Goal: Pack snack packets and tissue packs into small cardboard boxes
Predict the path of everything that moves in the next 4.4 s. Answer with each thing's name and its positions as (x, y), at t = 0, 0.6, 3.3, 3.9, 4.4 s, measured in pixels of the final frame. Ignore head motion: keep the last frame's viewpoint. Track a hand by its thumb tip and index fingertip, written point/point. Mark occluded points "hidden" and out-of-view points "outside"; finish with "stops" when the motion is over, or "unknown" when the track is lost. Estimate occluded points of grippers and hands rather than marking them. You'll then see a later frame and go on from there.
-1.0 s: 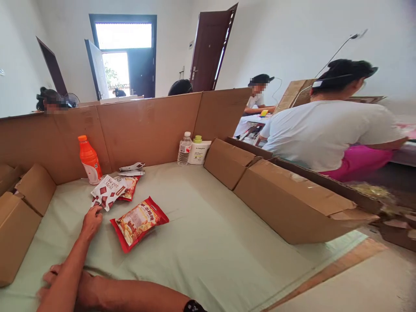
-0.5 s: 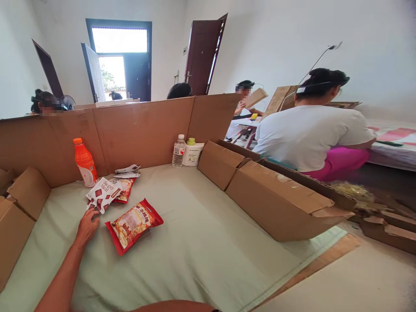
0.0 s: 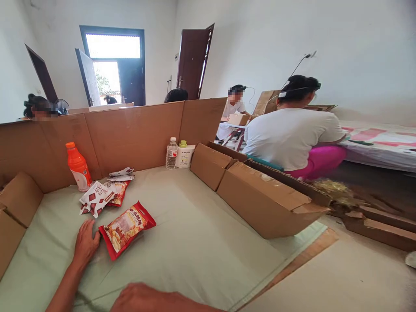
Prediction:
cardboard box with torn tape: (270, 198) (270, 198) (205, 244) (149, 279) (95, 294)
left hand: (98, 229)/(96, 221) (95, 235)/(95, 223) (97, 239)/(94, 233) (52, 300)/(66, 274) outside/(52, 278)

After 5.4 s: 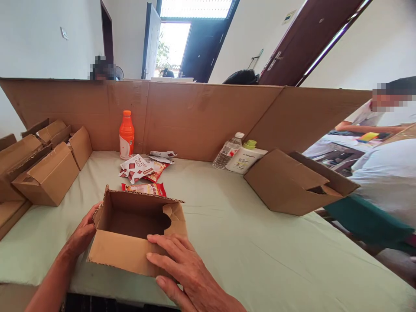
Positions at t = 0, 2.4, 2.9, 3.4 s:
cardboard box with torn tape: (138, 232) hidden hidden (138, 218)
large red snack packet: (144, 189) (142, 195) (165, 200) (210, 167)
right hand: (162, 272)/(147, 260) (157, 208)/(148, 194) (178, 204)/(171, 202) (183, 188)/(193, 200)

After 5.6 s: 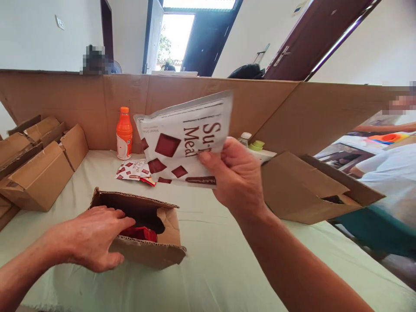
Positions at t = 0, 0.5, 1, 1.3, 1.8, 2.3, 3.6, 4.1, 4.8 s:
cardboard box with torn tape: (138, 230) (136, 232) (134, 235) (134, 235) (136, 239) (136, 231) (134, 239) (137, 236) (136, 235)
white Super Meal packet: (183, 143) (181, 188) (125, 219) stops
white Super Meal packet: (133, 171) (133, 171) (133, 171) (133, 171) (133, 171) (134, 168) (133, 212) (129, 216) (125, 218)
right hand: (198, 154)/(199, 154) (197, 205)/(187, 205) (149, 228)/(141, 230) (143, 229)/(129, 231) (144, 167)/(145, 168) (136, 167)/(140, 161) (155, 223)/(143, 222) (145, 220)/(140, 224) (135, 220)/(130, 219)

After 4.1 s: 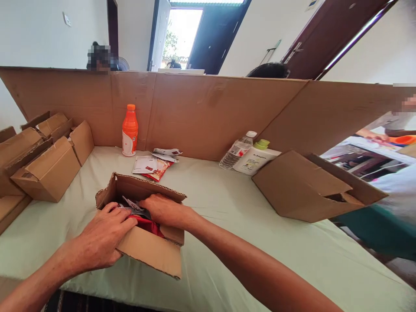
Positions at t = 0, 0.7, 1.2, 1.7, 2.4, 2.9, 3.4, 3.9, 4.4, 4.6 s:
white Super Meal packet: (135, 206) (132, 208) (146, 206) stops
left hand: (118, 243)/(140, 229) (110, 243)/(133, 227) (106, 233)/(127, 220) (104, 237)/(126, 224) (102, 225)/(115, 218) (109, 230)/(121, 225) (109, 228)/(122, 224) (104, 228)/(117, 223) stops
right hand: (151, 211)/(145, 215) (141, 210)/(136, 210) (176, 212)/(165, 208) (172, 231)/(167, 223) (173, 235)/(167, 220) (171, 229)/(164, 216) (170, 223)/(162, 209) (166, 221)/(156, 214) (160, 217)/(152, 204) (159, 217)/(151, 206)

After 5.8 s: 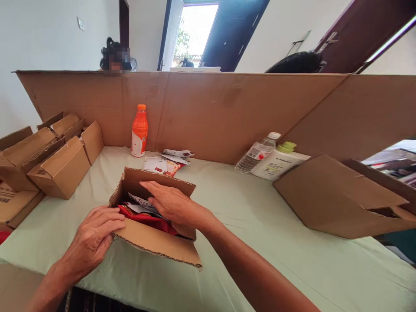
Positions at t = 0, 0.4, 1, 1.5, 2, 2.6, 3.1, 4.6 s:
cardboard box with torn tape: (155, 217) (152, 211) (153, 213) (154, 213) (153, 226) (105, 194) (99, 146) (101, 143)
open brown cardboard box: (339, 196) (339, 196) (339, 196) (339, 196) (339, 196) (339, 196) hidden (348, 184)
left hand: (107, 226)/(127, 225) (108, 221)/(120, 218) (117, 198)/(116, 181) (122, 213)/(126, 196) (121, 256)/(127, 230) (106, 214)/(101, 199) (106, 156)/(103, 149) (194, 282)/(206, 268)
right hand: (150, 198)/(137, 185) (159, 193)/(145, 183) (177, 200)/(166, 203) (180, 239)/(175, 209) (196, 227)/(187, 207) (134, 176)/(140, 164) (105, 171)/(110, 160) (356, 163)/(342, 164)

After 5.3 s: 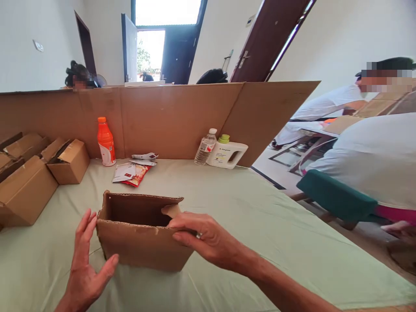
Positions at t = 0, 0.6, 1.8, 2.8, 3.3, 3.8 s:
open brown cardboard box: (144, 232) (94, 217) (81, 217) (89, 236) (83, 240) (81, 249)
red and cream snack packet: (137, 175) (137, 175) hidden (214, 191) (134, 219) hidden
left hand: (109, 247)/(96, 219) (94, 233)/(101, 229) (92, 237)/(101, 233) (93, 239)/(101, 234) (95, 238)/(103, 231) (103, 248)/(106, 248)
right hand: (173, 230)/(169, 236) (154, 182)/(157, 187) unknown

